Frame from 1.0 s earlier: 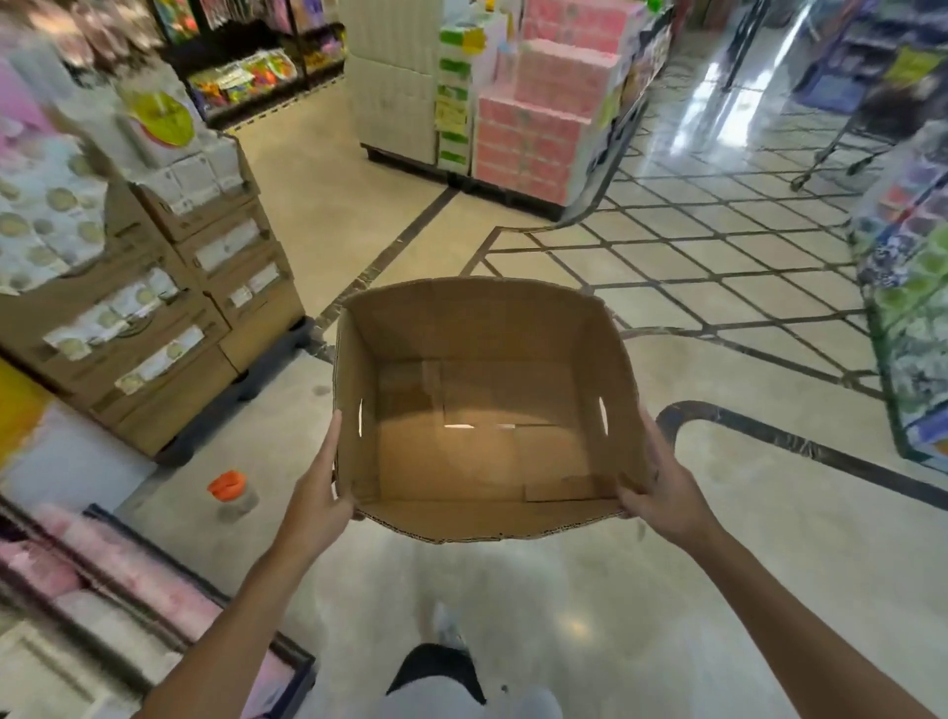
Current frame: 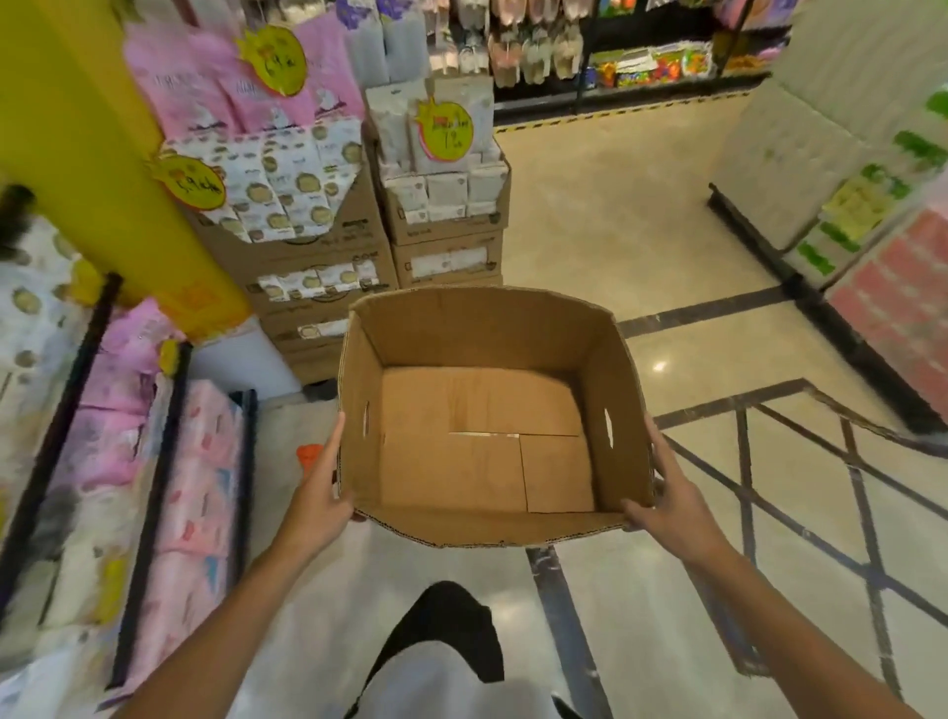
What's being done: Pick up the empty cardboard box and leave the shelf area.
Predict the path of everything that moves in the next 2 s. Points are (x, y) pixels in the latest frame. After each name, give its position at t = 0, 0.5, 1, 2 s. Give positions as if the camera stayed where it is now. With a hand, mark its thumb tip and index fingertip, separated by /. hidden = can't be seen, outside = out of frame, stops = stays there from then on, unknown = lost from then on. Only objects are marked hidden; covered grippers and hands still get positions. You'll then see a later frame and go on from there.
empty brown cardboard box: (493, 418) (499, 347) (484, 382) (470, 413)
left hand: (372, 483)/(341, 415) (419, 402)/(388, 355) (431, 434)/(412, 398) (428, 461)/(415, 441)
right hand: (618, 503)/(650, 417) (594, 389)/(604, 327) (553, 400)/(554, 367) (529, 437)/(527, 408)

